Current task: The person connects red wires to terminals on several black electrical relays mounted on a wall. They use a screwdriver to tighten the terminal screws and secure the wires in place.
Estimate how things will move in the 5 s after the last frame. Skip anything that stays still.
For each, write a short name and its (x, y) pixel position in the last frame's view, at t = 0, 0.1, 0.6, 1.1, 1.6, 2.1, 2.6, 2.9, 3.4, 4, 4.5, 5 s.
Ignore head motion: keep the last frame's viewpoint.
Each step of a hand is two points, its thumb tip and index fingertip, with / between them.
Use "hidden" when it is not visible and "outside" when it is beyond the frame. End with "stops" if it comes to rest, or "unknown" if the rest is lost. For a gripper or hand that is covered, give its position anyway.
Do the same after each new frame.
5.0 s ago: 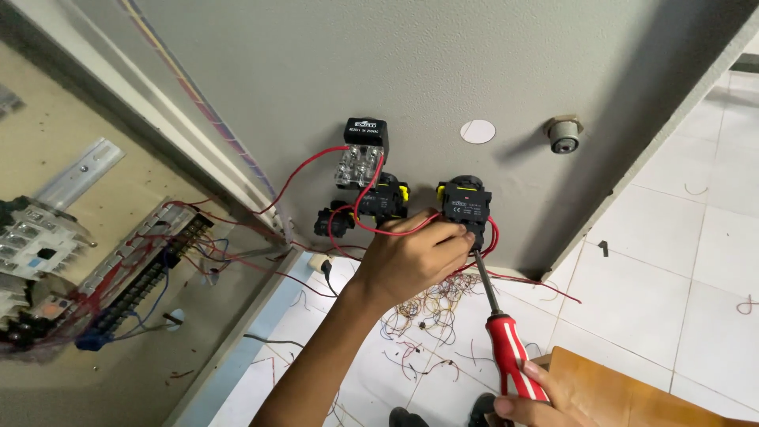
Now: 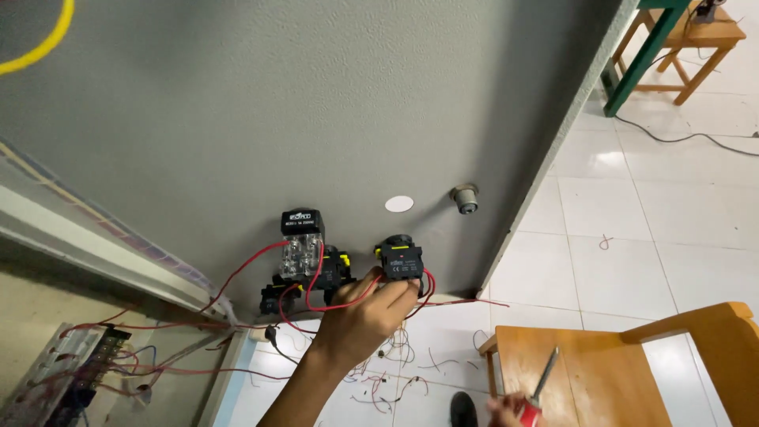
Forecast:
red and white handled screwdriver: (528, 414) (520, 374) (426, 346) (443, 350) (506, 345) (484, 352) (428, 314) (437, 336) (482, 358) (481, 320) (464, 286) (449, 282)
short red wire: (457, 301) (457, 301) (457, 301) (457, 301) (457, 301) (457, 301) (428, 298) (414, 305) (436, 353) (450, 354) (486, 333) (484, 295)
left hand: (400, 277)/(406, 290) (400, 276)/(406, 287) (410, 293)/(407, 282) (386, 290)/(409, 283) (329, 362)/(325, 350) (356, 318)/(360, 300) (368, 376)/(373, 366) (381, 376)/(385, 366) (442, 344)/(437, 329) (444, 324)/(446, 319) (383, 298)/(396, 270) (394, 279)/(401, 258)
right hand: (520, 393)/(514, 405) (488, 357)/(490, 364) (397, 337)/(400, 325) (417, 331)/(424, 334) (494, 318)/(489, 320) (464, 328)/(463, 332) (400, 310)/(408, 284) (411, 323)/(412, 317) (453, 351)/(454, 350) (453, 310)/(446, 310) (437, 277)/(435, 275) (436, 280)/(430, 272)

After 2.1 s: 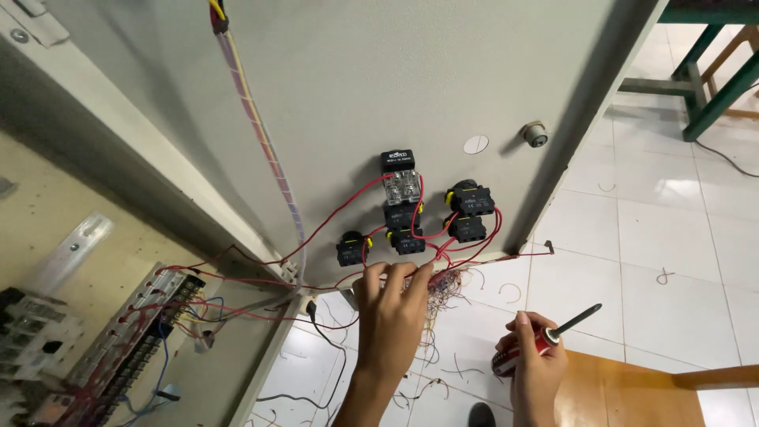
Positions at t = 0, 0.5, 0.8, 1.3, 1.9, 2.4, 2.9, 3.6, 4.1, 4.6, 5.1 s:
red and white handled screwdriver: (541, 342) (485, 297) (492, 319) (536, 349) (542, 309) (530, 271) (515, 266) (511, 263) (509, 271) (514, 268) (527, 248)
short red wire: (498, 260) (503, 270) (488, 274) (509, 321) (528, 320) (569, 305) (569, 269) (542, 279) (549, 298) (515, 288) (510, 288)
left hand: (423, 282)/(431, 264) (426, 340)/(434, 331) (439, 342)/(446, 333) (501, 325)/(497, 309) (507, 305)/(510, 300) (454, 267)/(471, 240) (462, 252)/(473, 233) (466, 241)/(467, 243) (459, 237)/(467, 248) (467, 232)/(474, 237) (469, 234)/(476, 243)
right hand: (522, 315)/(520, 320) (458, 288)/(467, 266) (468, 302)/(468, 299) (506, 337)/(507, 338) (514, 295)/(505, 295) (504, 259)/(501, 257) (501, 262)/(496, 253) (496, 255)/(495, 249) (503, 246)/(495, 247) (499, 244)/(495, 245) (494, 249)/(497, 246)

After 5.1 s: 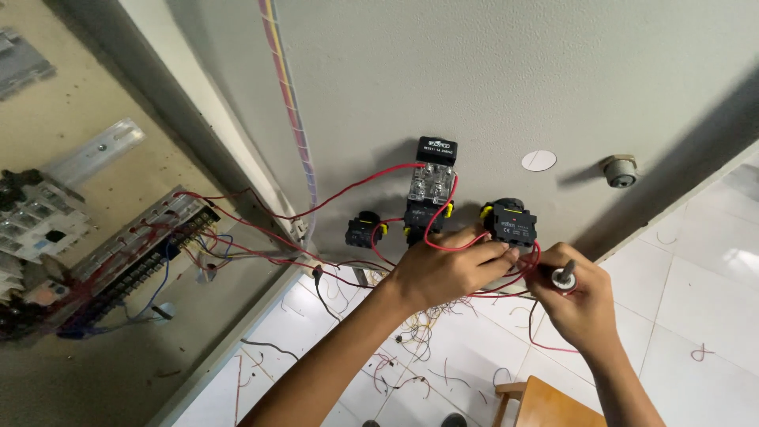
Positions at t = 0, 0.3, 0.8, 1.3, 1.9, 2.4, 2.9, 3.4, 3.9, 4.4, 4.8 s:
red and white handled screwdriver: (562, 282) (556, 285) (558, 283) (555, 286) (554, 276) (572, 273) (577, 285) (569, 284) (570, 288) (537, 418) (520, 377)
short red wire: (531, 323) (525, 327) (520, 346) (510, 335) (518, 337) (515, 318) (524, 320) (526, 325) (531, 309) (508, 316) (506, 326)
left hand: (501, 247)/(505, 259) (502, 248)/(507, 257) (496, 242)/(509, 254) (494, 244)/(495, 262) (500, 263)/(499, 262) (501, 254)/(511, 262) (508, 260)/(514, 265) (517, 260)/(515, 264) (510, 266)/(517, 265) (501, 252)/(498, 270) (500, 251)/(499, 266)
right hand: (523, 272)/(528, 270) (518, 276)/(527, 278) (525, 273)/(523, 275) (523, 268)/(528, 277) (521, 267)/(524, 269) (525, 256)/(543, 260) (531, 270)/(545, 272) (522, 271)/(536, 272) (521, 280)/(537, 272) outside/(524, 377) (521, 410)/(512, 362)

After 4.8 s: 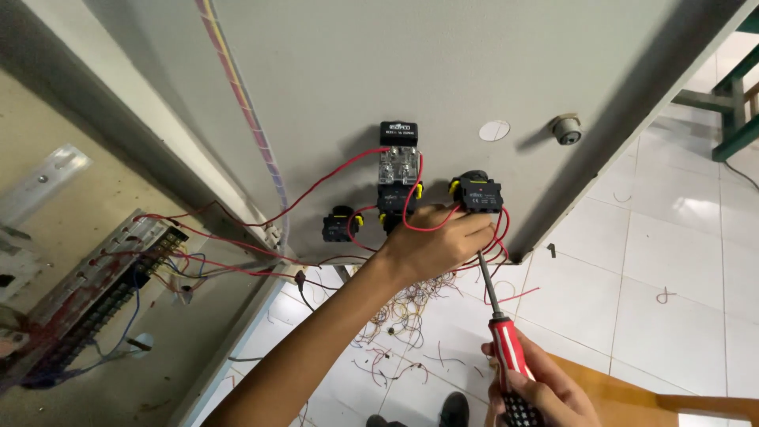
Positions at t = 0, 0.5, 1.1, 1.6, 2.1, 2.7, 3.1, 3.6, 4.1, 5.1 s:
red and white handled screwdriver: (506, 344) (503, 322) (504, 308) (497, 318) (505, 314) (493, 321) (501, 315) stops
short red wire: (486, 297) (494, 289) (495, 279) (495, 281) (498, 282) (498, 292) (500, 286) (503, 292) stops
right hand: (512, 375)/(497, 331) (518, 344)/(485, 331) (537, 331)/(484, 315) (517, 335)/(482, 337) (536, 324)/(494, 339) (513, 342)/(473, 342) (521, 348)/(488, 344) (533, 326)/(488, 340) (522, 318)/(493, 332) (521, 321)/(482, 324)

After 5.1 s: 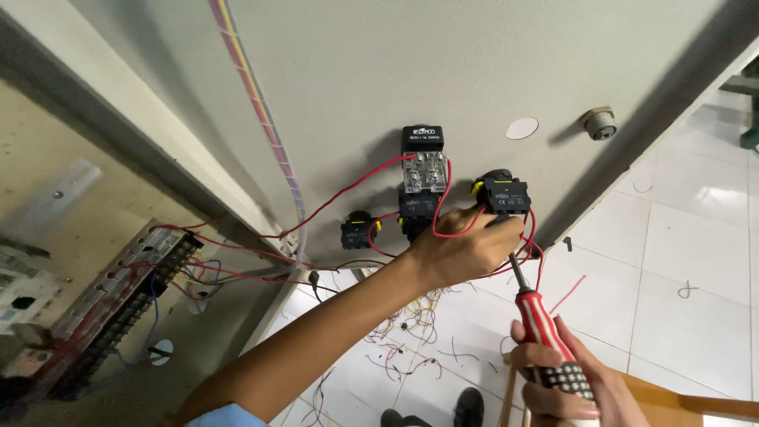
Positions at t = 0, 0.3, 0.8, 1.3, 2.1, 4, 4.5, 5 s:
red and white handled screwdriver: (535, 318) (529, 313) (532, 315) (514, 318) (571, 384) hidden hidden (632, 320)
short red wire: (537, 294) (536, 289) (540, 296) (541, 296) (535, 302) hidden (556, 328) (539, 320)
left hand: (496, 225)/(497, 243) (492, 220)/(495, 240) (498, 223)/(495, 244) (502, 222)/(497, 242) (502, 225)/(499, 246) (493, 281)/(512, 248) (580, 396)/(600, 394) (548, 364)/(533, 352)
right hand: (551, 327)/(510, 330) (552, 339)/(514, 332) (561, 321)/(532, 338) (541, 323)/(496, 322) (523, 374)/(522, 369) unknown

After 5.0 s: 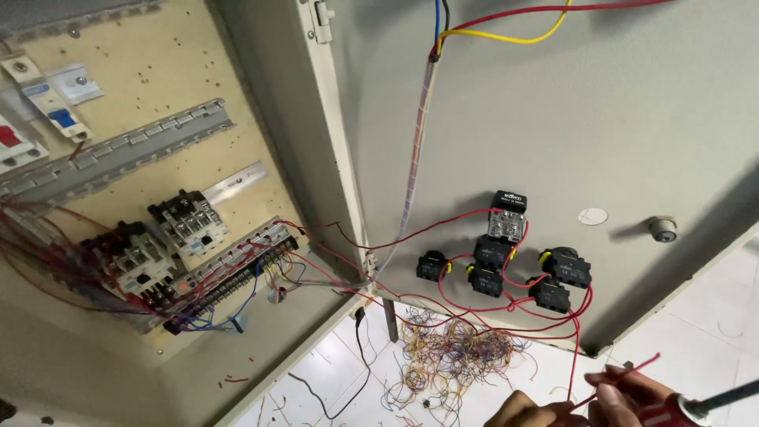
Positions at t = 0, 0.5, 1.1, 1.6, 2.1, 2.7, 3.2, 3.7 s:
red and white handled screwdriver: (668, 413) (568, 360) (540, 309) (553, 347) (526, 357) (541, 398) (521, 381) (507, 368)
short red wire: (572, 382) (581, 328) (609, 382) (558, 306) (526, 319) (487, 365) (509, 350) (518, 346)
left hand: (573, 414)/(560, 397) (471, 308)/(482, 290) (506, 266)/(519, 251) (507, 271)/(501, 273) (470, 290)/(479, 287) (459, 284)/(468, 294) (478, 276)/(486, 245) (466, 264)/(486, 244)
right hand: (605, 382)/(611, 372) (546, 356)/(546, 343) (557, 307)/(542, 293) (546, 313)/(543, 307) (524, 322)/(515, 314) (497, 365)/(514, 357) unknown

